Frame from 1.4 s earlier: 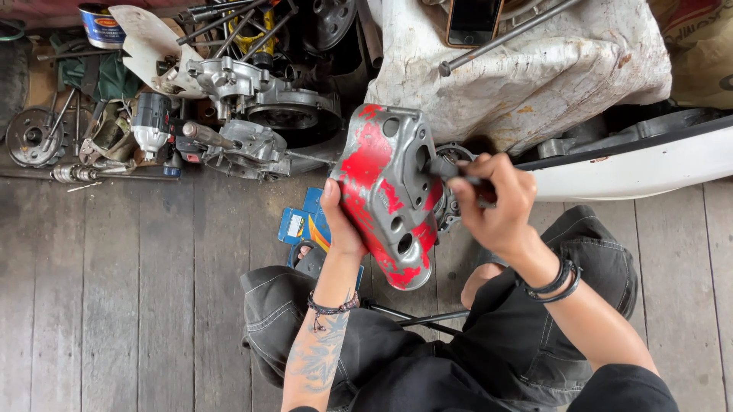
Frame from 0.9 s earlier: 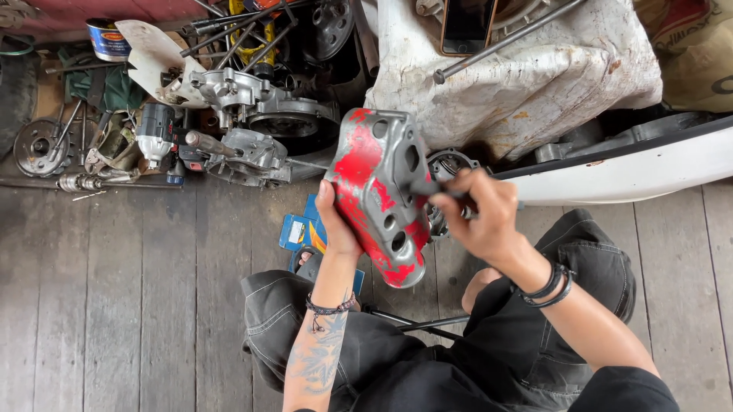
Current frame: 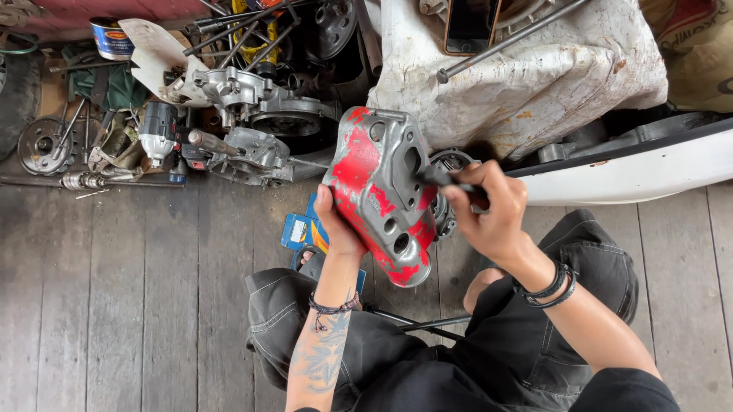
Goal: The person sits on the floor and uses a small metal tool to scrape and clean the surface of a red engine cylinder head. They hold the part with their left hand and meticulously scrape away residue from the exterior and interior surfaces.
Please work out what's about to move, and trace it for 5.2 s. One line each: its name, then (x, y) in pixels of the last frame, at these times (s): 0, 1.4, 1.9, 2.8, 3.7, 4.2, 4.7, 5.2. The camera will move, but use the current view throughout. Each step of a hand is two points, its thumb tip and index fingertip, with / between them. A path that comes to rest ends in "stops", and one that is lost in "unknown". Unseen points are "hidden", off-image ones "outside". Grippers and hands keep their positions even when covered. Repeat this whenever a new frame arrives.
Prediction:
red and grey engine cylinder head: (384, 195) (383, 194) (391, 196) (389, 197) (405, 205) (385, 198) (408, 204) (403, 204)
dark metal scraping tool: (458, 183) (451, 213) (458, 202) (455, 202) (479, 188) (448, 208) (497, 173) (486, 185)
left hand: (320, 164)/(367, 164) (321, 181)/(368, 168) (338, 181)/(378, 178) (351, 136)/(373, 145) (384, 167)/(391, 159) (340, 144)/(371, 158) (378, 185)/(393, 166) (365, 158)/(396, 168)
right hand: (447, 188)/(459, 182) (434, 216)/(443, 209) (446, 207)/(456, 196) (433, 206)/(445, 198) (458, 189)/(470, 179) (427, 212)/(437, 204) (483, 175)/(497, 170) (468, 186)/(482, 178)

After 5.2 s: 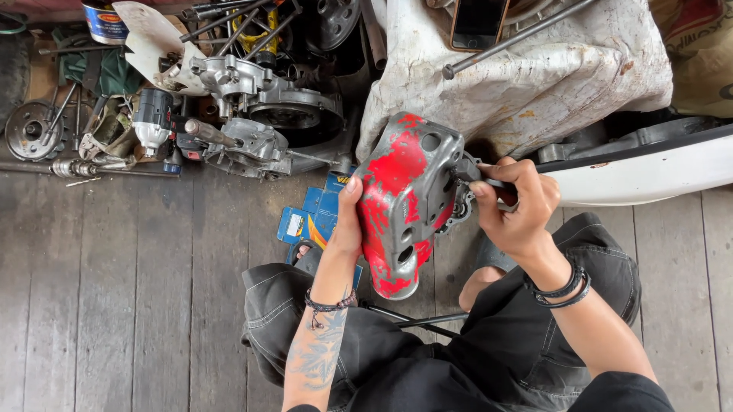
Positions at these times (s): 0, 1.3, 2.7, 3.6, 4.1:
red and grey engine cylinder head: (407, 200) (376, 185) (356, 180) (381, 178) (428, 165)
dark metal scraping tool: (493, 183) (478, 167) (505, 170) (478, 210) (509, 185)
left hand: (371, 152)/(400, 164) (308, 143)/(365, 143) (285, 162)/(352, 124) (323, 165)/(391, 149) (370, 161)/(377, 160)
right hand: (474, 184)/(488, 176) (439, 197)/(453, 182) (453, 204)/(471, 198) (441, 192)/(436, 171) (480, 161)/(478, 149)

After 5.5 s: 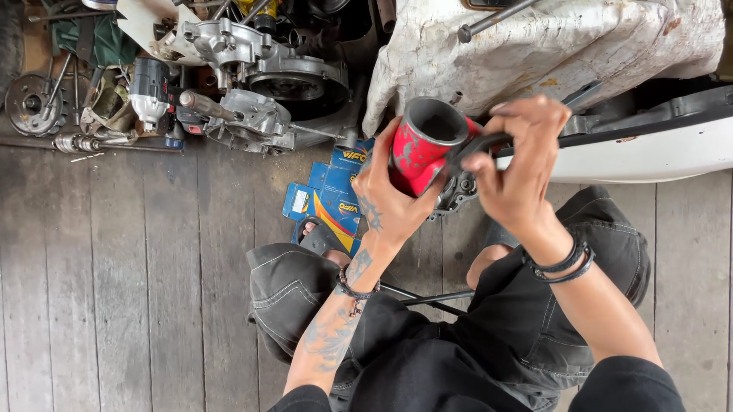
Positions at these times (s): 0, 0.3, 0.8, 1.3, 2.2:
red and grey engine cylinder head: (431, 147) (425, 150) (422, 157) (425, 160) (416, 155)
dark metal scraping tool: (515, 130) (513, 135) (519, 126) (543, 117) (517, 138)
left hand: (443, 169)/(404, 119) (433, 174)/(399, 125) (431, 165)/(394, 127) (428, 179)/(393, 136) (429, 175)/(393, 124)
right hand: (465, 178)/(492, 125) (464, 169)/(497, 122) (513, 132)/(516, 105) (520, 114)/(525, 108) (444, 194)/(488, 147)

